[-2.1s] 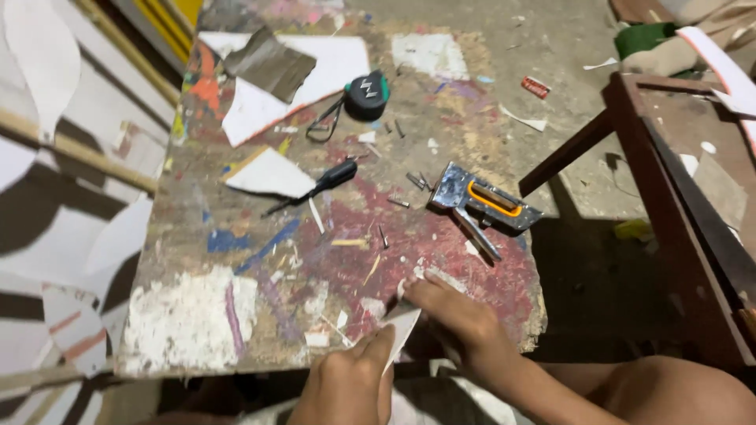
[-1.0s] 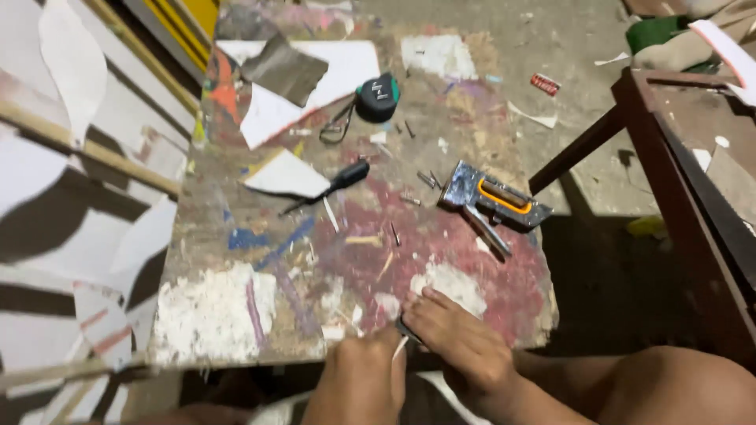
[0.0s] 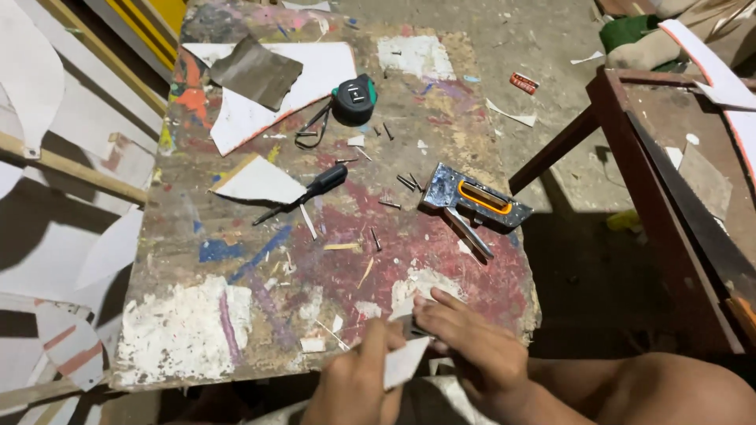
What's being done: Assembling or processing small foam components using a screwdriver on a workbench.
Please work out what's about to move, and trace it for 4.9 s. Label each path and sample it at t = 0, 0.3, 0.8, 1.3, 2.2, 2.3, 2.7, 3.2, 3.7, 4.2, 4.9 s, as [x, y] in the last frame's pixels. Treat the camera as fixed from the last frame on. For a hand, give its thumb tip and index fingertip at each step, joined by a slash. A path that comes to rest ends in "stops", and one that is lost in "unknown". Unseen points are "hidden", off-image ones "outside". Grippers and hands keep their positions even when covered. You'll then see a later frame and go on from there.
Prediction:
white leaf-shaped foam piece: [404, 362] [405, 379] [418, 358] [399, 355] [387, 360] [387, 362] [382, 362] [391, 329] [393, 327] [401, 331] [399, 308]
small dark sandpaper piece: [416, 331] [419, 325] [423, 318] [417, 321] [404, 329] [403, 331] [403, 334] [422, 283] [408, 288] hidden hidden
left hand: [396, 375]/[395, 345] [392, 384]/[405, 336] [390, 393]/[405, 345] [415, 351]/[396, 336] [399, 350]/[389, 341] [402, 353]/[387, 338] [408, 352]/[394, 335] [414, 382]/[400, 294] [374, 354]/[402, 289] [387, 349]/[412, 289] [380, 324]/[412, 273]
right hand: [443, 351]/[423, 323] [438, 376]/[414, 353] [442, 346]/[430, 313] [444, 353]/[413, 319] [418, 348]/[406, 324] [418, 348]/[404, 325] [424, 353]/[407, 328] [433, 309]/[426, 272] [430, 328]/[424, 287] [398, 331]/[423, 300] [436, 310]/[423, 271]

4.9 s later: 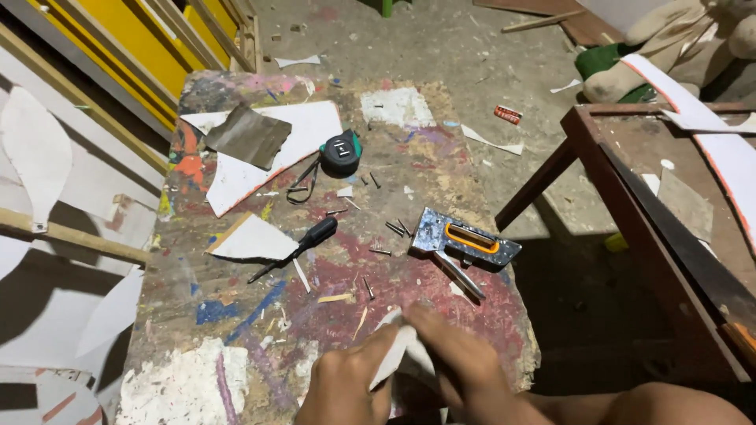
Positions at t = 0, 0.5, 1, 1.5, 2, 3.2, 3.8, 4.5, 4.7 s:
white leaf-shaped foam piece: [393, 357] [366, 349] [347, 368] [342, 359] [318, 371] [350, 350] [353, 355] [358, 356] [369, 374]
small dark sandpaper piece: hidden hidden hidden hidden [360, 350] [431, 299] [431, 307] stops
left hand: [375, 375]/[403, 319] [367, 352]/[388, 314] [347, 370]/[371, 352] [358, 359]/[364, 340] [341, 367]/[343, 372] [350, 368]/[344, 331] [352, 374]/[357, 345] [368, 389]/[353, 402] [354, 373]/[357, 347]
right hand: [428, 357]/[412, 319] [407, 342]/[391, 303] [377, 372]/[365, 337] [382, 353]/[372, 315] [362, 360]/[352, 328] [442, 296]/[425, 270] [436, 308]/[422, 291] [427, 311]/[434, 293] [426, 303]/[438, 294]

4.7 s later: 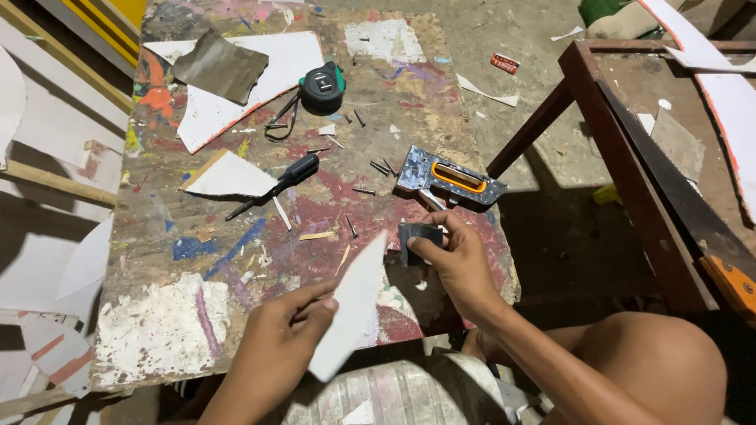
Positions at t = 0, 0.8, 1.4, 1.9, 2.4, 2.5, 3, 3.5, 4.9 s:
white leaf-shaped foam piece: [350, 307] [347, 270] [346, 273] [345, 275] [350, 272] [347, 271] [342, 266] [336, 277] [293, 335]
small dark sandpaper piece: [419, 243] [405, 237] [361, 243] [362, 259] [372, 244] [360, 251] [382, 231] [370, 241] [324, 288]
left hand: [333, 305]/[338, 282] [329, 321]/[330, 280] [327, 317]/[334, 278] [329, 313]/[334, 276] [326, 312]/[341, 273] [328, 305]/[340, 277] [326, 304]/[334, 273] [318, 309]/[333, 273] [303, 287]/[317, 304]
right hand: [409, 240]/[420, 231] [400, 251]/[407, 240] [376, 262]/[358, 236] [368, 282]/[357, 240] [381, 257]/[369, 227] [365, 277]/[362, 236] [392, 247]/[383, 216] [376, 262]/[369, 221] [326, 299]/[315, 270]

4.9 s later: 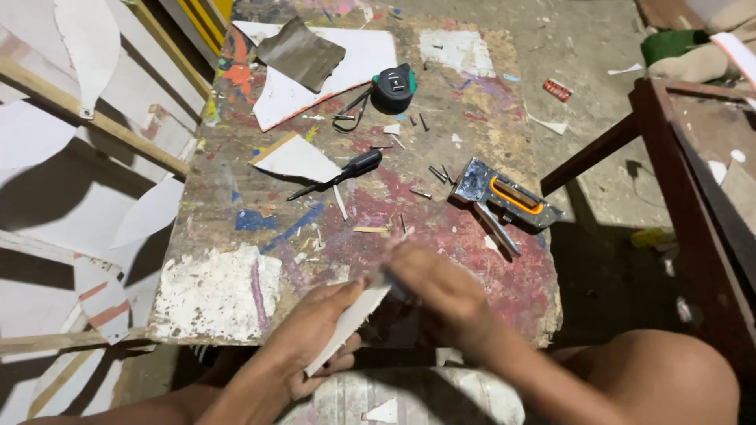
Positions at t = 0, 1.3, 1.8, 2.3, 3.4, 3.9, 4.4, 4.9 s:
white leaf-shaped foam piece: [348, 323] [371, 281] [389, 236] stops
small dark sandpaper piece: [393, 283] [437, 238] [411, 262] [410, 269] [408, 254] [421, 259] [422, 267] [428, 275]
left hand: [363, 279]/[371, 298] [359, 275]/[354, 269] [404, 263]/[407, 256] [403, 272]/[401, 255] [406, 267]/[399, 236] [412, 271]/[399, 246] [417, 266]/[417, 244] [424, 274]/[433, 250]
right hand: [393, 295]/[387, 265] [441, 238]/[443, 228] [421, 261]/[405, 232] [423, 261]/[415, 241] [428, 261]/[425, 239] [415, 276]/[425, 241] [422, 284]/[421, 270] [425, 295]/[419, 276]

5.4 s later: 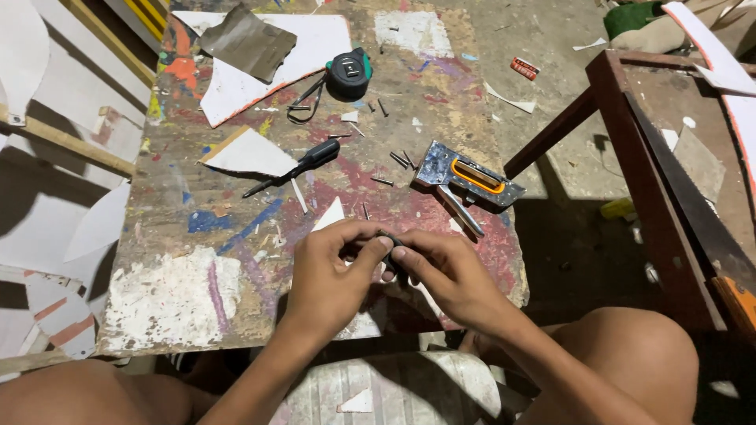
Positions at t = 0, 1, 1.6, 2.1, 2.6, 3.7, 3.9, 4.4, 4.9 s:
white leaf-shaped foam piece: [328, 220] [328, 220] [334, 242] [315, 305] [308, 303] [353, 311] [354, 319] [358, 326] [366, 345]
small dark sandpaper piece: [391, 250] [392, 239] [375, 263] [395, 224] [359, 250] [381, 241] [370, 304] [376, 291] [375, 287]
left hand: [396, 244]/[403, 236] [383, 233]/[386, 225] [356, 282]/[323, 230] [354, 266]/[359, 262] [345, 303]/[351, 274] [362, 250]/[382, 281] [370, 257]/[384, 254] [383, 261]/[387, 289] [393, 318]/[397, 323]
right hand: [395, 250]/[377, 251] [397, 247]/[373, 225] [390, 277]/[376, 252] [410, 242]/[399, 216] [369, 294]/[363, 247] [410, 262]/[397, 230] [395, 312]/[395, 316] [408, 311]/[391, 293] [390, 299]/[380, 282]

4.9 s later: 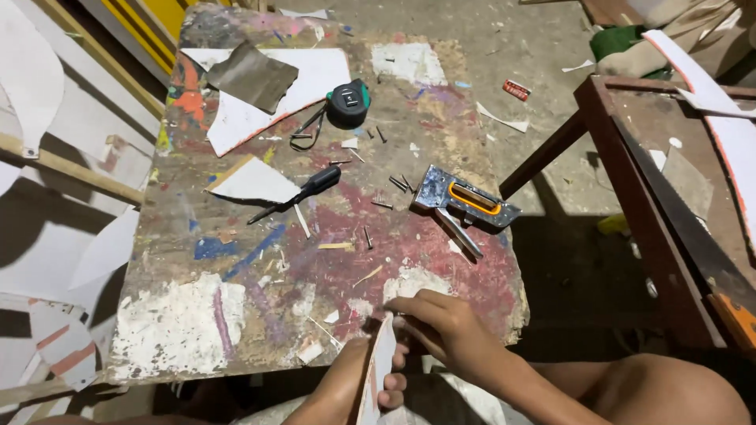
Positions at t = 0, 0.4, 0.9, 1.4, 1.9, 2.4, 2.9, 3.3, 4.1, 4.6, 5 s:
white leaf-shaped foam piece: [377, 372] [361, 359] [374, 370] [385, 385] [417, 372] [437, 370] [450, 367] [445, 369] [426, 354] [429, 343] [413, 345]
small dark sandpaper piece: [383, 312] [400, 304] [396, 310] [406, 338] [424, 335] [439, 333] [450, 332] [449, 344] [445, 320] [422, 299] [432, 309]
left hand: [401, 342]/[404, 347] [347, 327]/[366, 312] [375, 382]/[387, 334] [389, 386]/[399, 359] [413, 410]/[414, 336] [437, 391]/[434, 363] [449, 385]/[434, 378] [452, 388]/[415, 372] [424, 366]/[412, 338] [421, 375]/[433, 305] [408, 373]/[415, 324]
right hand: [398, 324]/[387, 307] [401, 310]/[397, 305] [416, 344]/[405, 311] [433, 375]/[416, 331] [456, 384]/[440, 348] [460, 346]/[463, 367] [451, 326]/[490, 377] [490, 414]/[469, 346] [444, 352]/[450, 303] [442, 323]/[426, 297] [445, 329]/[431, 302]

